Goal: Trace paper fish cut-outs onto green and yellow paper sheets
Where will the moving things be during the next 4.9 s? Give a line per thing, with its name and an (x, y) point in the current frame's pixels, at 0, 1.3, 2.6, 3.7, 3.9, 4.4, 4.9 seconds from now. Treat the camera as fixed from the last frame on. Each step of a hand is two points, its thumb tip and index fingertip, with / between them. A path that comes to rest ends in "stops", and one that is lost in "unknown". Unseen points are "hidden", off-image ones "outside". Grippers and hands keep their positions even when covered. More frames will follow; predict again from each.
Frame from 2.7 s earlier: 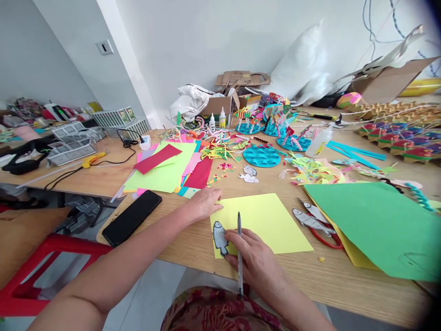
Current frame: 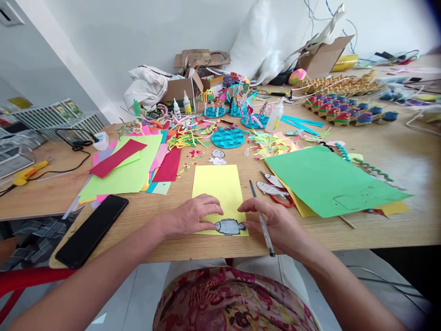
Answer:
clear pen with black ends: (262, 219) (259, 227) (262, 226) (261, 225) (261, 225) (260, 225) (274, 230)
left hand: (219, 228)/(223, 216) (221, 226)/(230, 223) (220, 225)/(230, 223) (220, 220)/(229, 223) (221, 219)/(230, 225) stops
right hand: (247, 221)/(242, 214) (248, 226)/(241, 224) (248, 226)/(243, 222) (247, 226)/(242, 222) (247, 226)/(242, 221) (248, 226)/(242, 222) (253, 220)/(248, 218)

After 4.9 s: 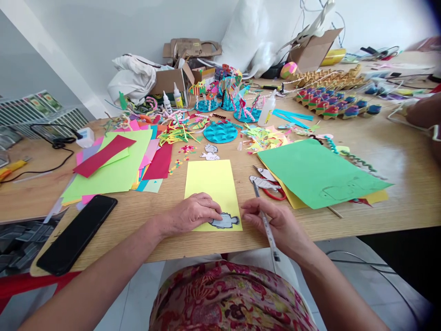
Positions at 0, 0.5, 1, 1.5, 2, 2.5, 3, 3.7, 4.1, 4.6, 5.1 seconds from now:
clear pen with black ends: (266, 222) (260, 232) (244, 224) (242, 224) (242, 225) (243, 225) (242, 226) (242, 226) (243, 228) (248, 232) (256, 234)
grey paper fish cut-out: (223, 221) (220, 221) (215, 220) (214, 220) (214, 220) (214, 220) (213, 220) (213, 219) (214, 220) (218, 221) (222, 221)
left hand: (216, 216)/(224, 223) (216, 211)/(221, 222) (217, 212)/(215, 224) (217, 211)/(215, 224) (217, 211)/(214, 222) (216, 212)/(215, 222) (216, 213)/(214, 223) (216, 212)/(214, 223) (215, 213)/(214, 225) (217, 221)/(220, 220) (217, 219)/(221, 220)
right hand: (245, 214)/(241, 212) (233, 225)/(224, 228) (217, 221)/(217, 225) (217, 221)/(218, 226) (217, 221)/(218, 226) (218, 222)/(218, 227) (217, 222)/(217, 227) (218, 223)/(217, 227) (218, 225)/(218, 228) (223, 228)/(223, 234) (229, 231)/(230, 235)

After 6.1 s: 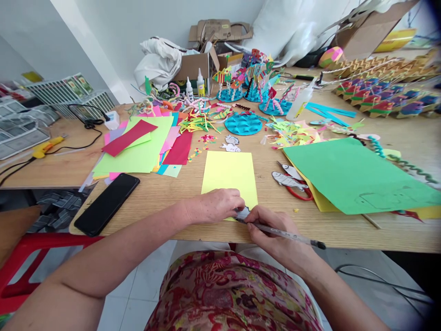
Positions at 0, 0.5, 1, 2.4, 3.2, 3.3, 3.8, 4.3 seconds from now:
clear pen with black ends: (283, 234) (284, 232) (288, 233) (293, 229) (294, 223) (295, 222) (294, 216) (297, 221)
right hand: (252, 226)/(250, 230) (253, 225)/(251, 229) (257, 226)/(256, 231) (261, 224)/(260, 228) (265, 222)/(265, 226) (265, 222)/(264, 226) (264, 216)/(265, 220) (265, 218)/(266, 223)

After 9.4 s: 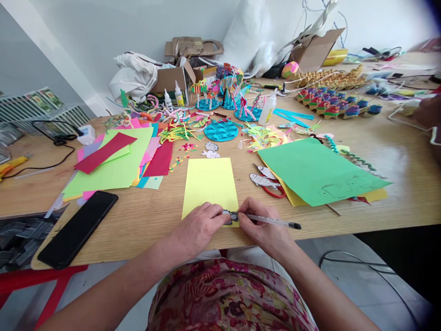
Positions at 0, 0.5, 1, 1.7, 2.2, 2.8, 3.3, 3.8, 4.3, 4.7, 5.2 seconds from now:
clear pen with black ends: (265, 219) (263, 218) (261, 216) (262, 215) (260, 216) (258, 213) (253, 210) (249, 205) (245, 205) (244, 206) (248, 205)
left hand: (220, 223)/(229, 222) (220, 225)/(229, 222) (220, 225)/(229, 223) (221, 227)/(231, 221) (221, 229)/(232, 220) (220, 231)/(232, 218) (222, 234)/(230, 220) (222, 235)/(230, 220) (221, 238)/(228, 222) stops
right hand: (240, 214)/(241, 219) (239, 213)/(240, 218) (238, 212)/(239, 216) (237, 211)/(238, 216) (237, 211)/(239, 217) (235, 210)/(236, 216) (231, 209)/(233, 214) (229, 208)/(230, 211) (225, 208)/(226, 211) stops

